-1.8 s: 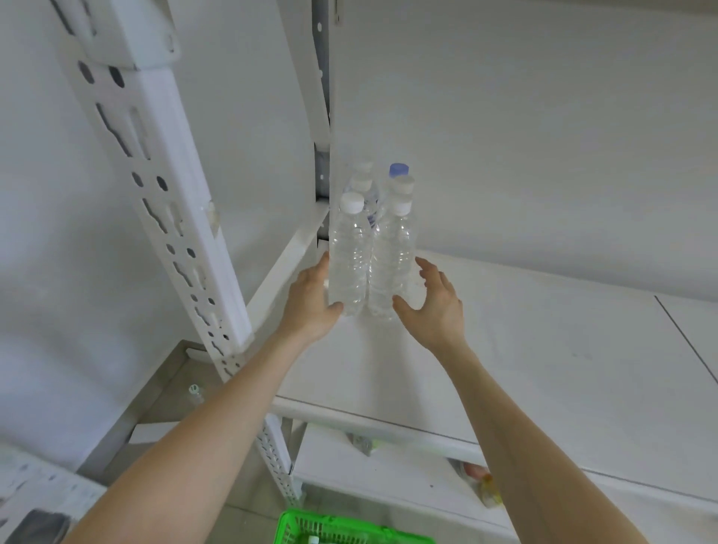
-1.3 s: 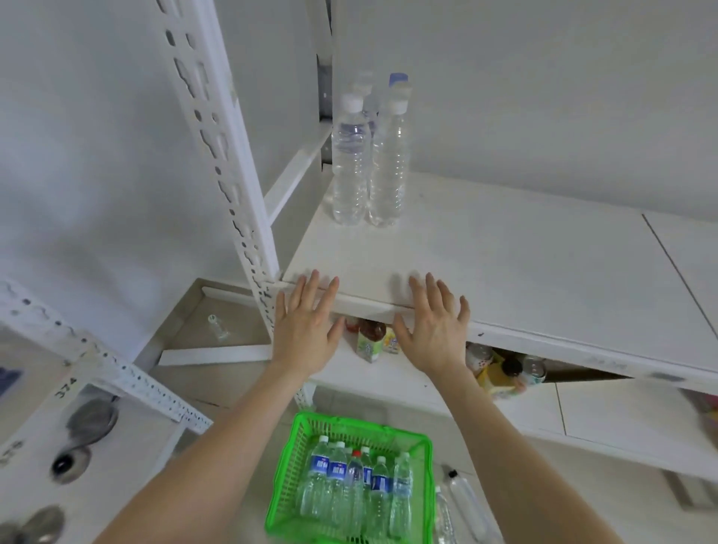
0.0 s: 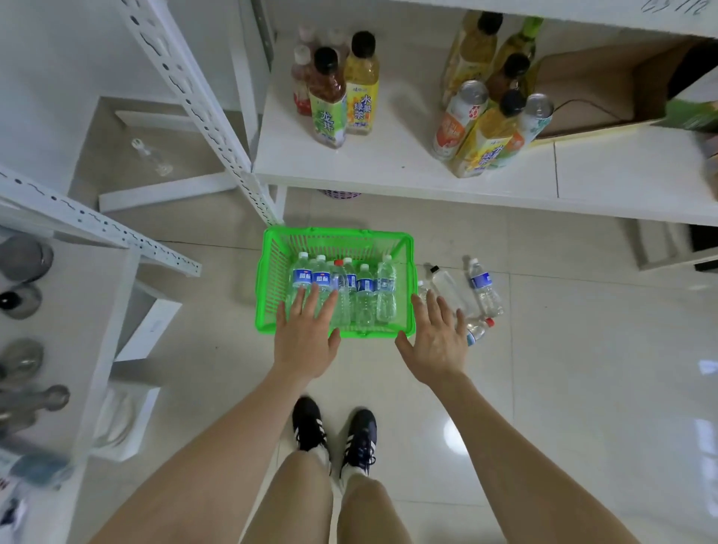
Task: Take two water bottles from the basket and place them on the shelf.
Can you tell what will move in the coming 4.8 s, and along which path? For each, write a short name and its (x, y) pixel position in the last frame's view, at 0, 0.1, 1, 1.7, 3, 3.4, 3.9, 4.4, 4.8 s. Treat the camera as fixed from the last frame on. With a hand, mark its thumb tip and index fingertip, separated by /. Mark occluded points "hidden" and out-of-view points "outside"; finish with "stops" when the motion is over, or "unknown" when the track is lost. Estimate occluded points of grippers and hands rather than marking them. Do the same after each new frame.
clear red-capped water bottle: (340, 292) (340, 292) (340, 292) (342, 287) (326, 300) (319, 294) (280, 278) (134, 41) hidden
clear ribbed white-capped water bottle: (386, 289) (386, 289) (386, 289) (384, 284) (379, 287) (380, 282) (385, 270) (434, 15) hidden
left hand: (337, 329)/(333, 289) (338, 322)/(333, 285) (350, 303)/(334, 284) (353, 294)/(333, 288) (344, 292)/(325, 294) (338, 290)/(316, 283) (315, 290)/(292, 260) (252, 110)/(192, 6) unknown
right hand: (399, 332)/(416, 296) (393, 323)/(409, 290) (372, 297)/(389, 281) (373, 287)/(394, 279) (367, 287)/(379, 278) (366, 287)/(382, 273) (360, 290)/(383, 245) (360, 79)/outside unknown

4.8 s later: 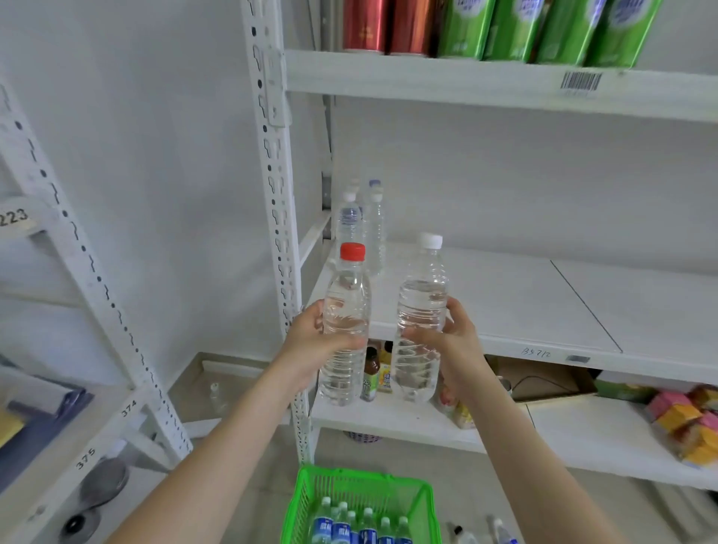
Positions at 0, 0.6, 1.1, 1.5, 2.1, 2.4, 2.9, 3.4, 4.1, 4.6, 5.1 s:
clear red-capped water bottle: (344, 325) (344, 262) (340, 258) (341, 261) (343, 264) (345, 264) (347, 262) stops
clear ribbed white-capped water bottle: (420, 320) (397, 261) (384, 260) (381, 261) (379, 262) (376, 262) (377, 261) (371, 258) stops
left hand: (366, 345)/(350, 312) (360, 267)/(347, 244) (351, 261)/(341, 241) (351, 262)/(342, 242) (348, 278)/(339, 257) (348, 278)/(339, 257) (353, 278)/(338, 260) (342, 288)/(335, 268) (346, 395)/(340, 363) (354, 541)/(349, 490) outside
right hand: (401, 338)/(421, 300) (382, 267)/(397, 243) (370, 265)/(385, 242) (368, 264)/(383, 242) (369, 270)/(378, 250) (367, 268)/(377, 249) (366, 267)/(377, 251) (382, 283)/(392, 266) (394, 395)/(406, 364) outside/(417, 499) outside

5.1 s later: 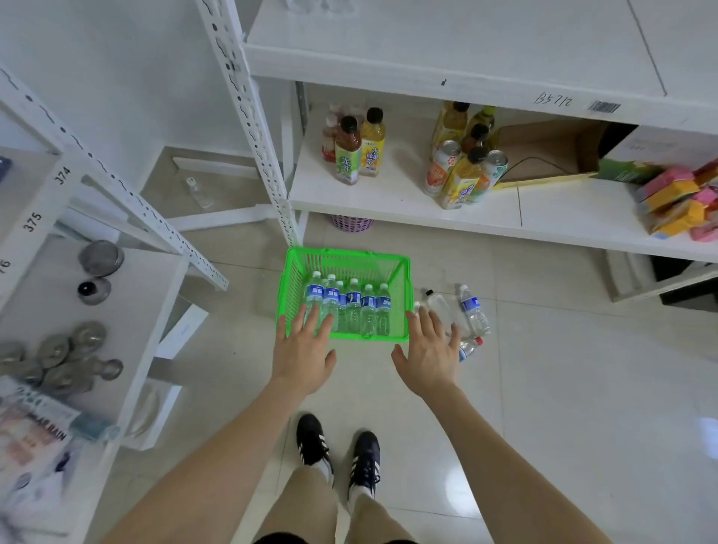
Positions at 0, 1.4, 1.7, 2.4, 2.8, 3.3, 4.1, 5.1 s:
blue-labelled water bottle: (313, 298) (313, 298) (314, 300) (317, 305) (316, 302) (316, 285) (292, 269) (311, 175)
blue-labelled water bottle: (330, 301) (330, 301) (331, 303) (335, 307) (336, 303) (339, 287) (346, 277) (418, 186)
left hand: (332, 349)/(328, 312) (316, 311)/(305, 298) (317, 304)/(307, 305) (321, 306)/(318, 310) (322, 303)/(315, 307) (326, 287)/(322, 293) (304, 283)/(301, 278) (345, 213)/(320, 176)
right hand: (398, 354)/(412, 321) (331, 301)/(341, 290) (330, 295)/(338, 296) (328, 299)/(342, 300) (327, 295)/(342, 295) (327, 275)/(345, 280) (333, 268)/(355, 259) (399, 175)/(425, 144)

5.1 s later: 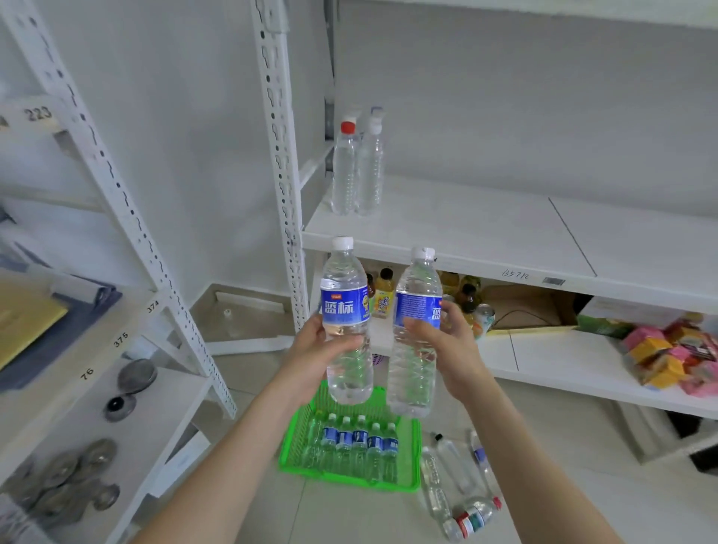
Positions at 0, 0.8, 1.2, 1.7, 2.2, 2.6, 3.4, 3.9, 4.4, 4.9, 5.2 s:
blue-labelled water bottle: (346, 321) (327, 222) (335, 193) (336, 184) stops
blue-labelled water bottle: (415, 332) (389, 227) (386, 200) (375, 188) (370, 187) (371, 192) (373, 190) (372, 190) stops
left hand: (367, 347)/(350, 321) (344, 239)/(328, 220) (350, 205)/(332, 192) (347, 197)/(331, 183) (351, 198)/(337, 185) (344, 206)/(334, 191) (346, 206)/(335, 193) (334, 214)/(326, 198) (337, 239)/(331, 216) (336, 303)/(330, 275) (338, 362)/(333, 326)
right hand: (402, 324)/(420, 305) (375, 212)/(398, 202) (375, 189)/(395, 179) (362, 180)/(383, 167) (356, 180)/(378, 165) (357, 188)/(373, 175) (357, 185)/(375, 173) (360, 190)/(377, 178) (372, 229)/(387, 207) (378, 307)/(394, 277) (376, 367)/(394, 333)

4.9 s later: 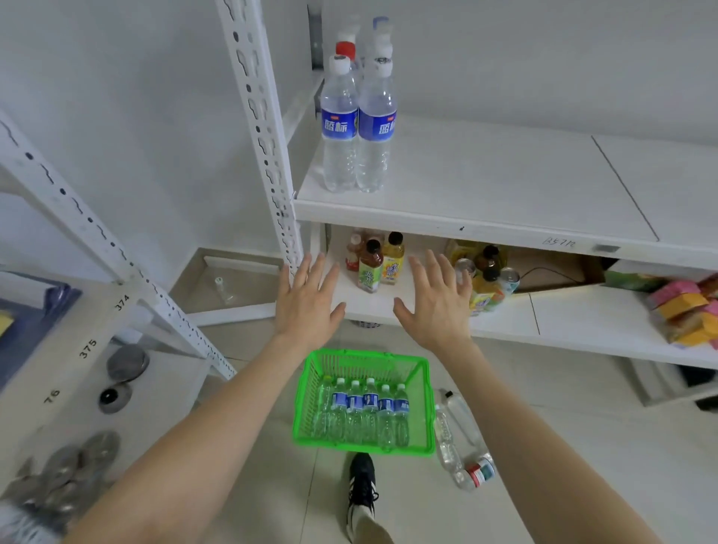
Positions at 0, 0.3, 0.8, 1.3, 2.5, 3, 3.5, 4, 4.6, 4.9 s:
blue-labelled water bottle: (386, 415) (386, 415) (386, 415) (386, 415) (386, 415) (386, 415) (385, 416) (385, 418) (392, 409) (395, 404)
left hand: (345, 298)/(334, 261) (354, 372)/(343, 327) (384, 455)/(373, 409) (367, 436)/(358, 397) (360, 401)/(350, 387) (364, 394)/(350, 389) (364, 397)/(353, 391) (370, 401)/(356, 395) (359, 398)/(353, 390) (363, 395)/(351, 383)
right hand: (398, 300)/(415, 260) (400, 376)/(419, 332) (453, 461)/(468, 422) (427, 438)/(443, 405) (377, 422)/(394, 410) (377, 419)/(393, 408) (374, 418)/(392, 410) (380, 426)/(380, 419) (386, 416)/(388, 409) (389, 412)/(391, 403)

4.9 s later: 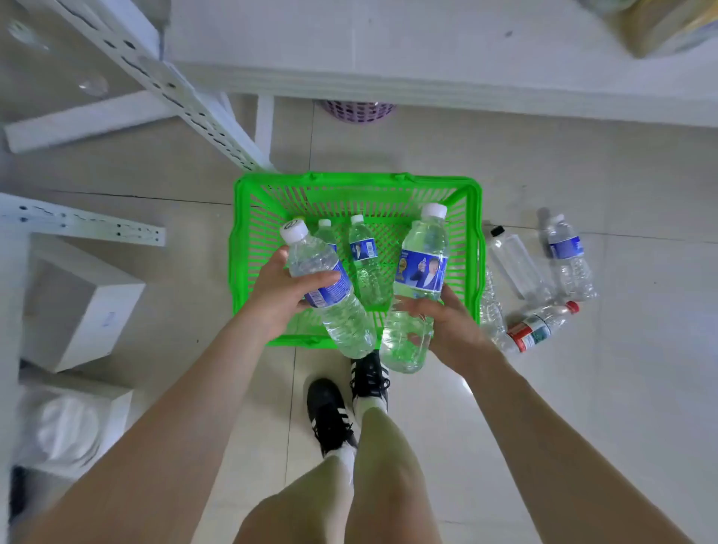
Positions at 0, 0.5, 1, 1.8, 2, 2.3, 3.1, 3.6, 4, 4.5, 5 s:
blue-labelled water bottle: (330, 290) (310, 396) hidden hidden hidden hidden hidden hidden hidden hidden hidden
blue-labelled water bottle: (416, 288) (481, 386) hidden hidden hidden hidden hidden hidden hidden hidden hidden
left hand: (344, 288)/(320, 254) (333, 403)/(289, 322) unknown
right hand: (404, 312)/(407, 284) (461, 460)/(464, 361) unknown

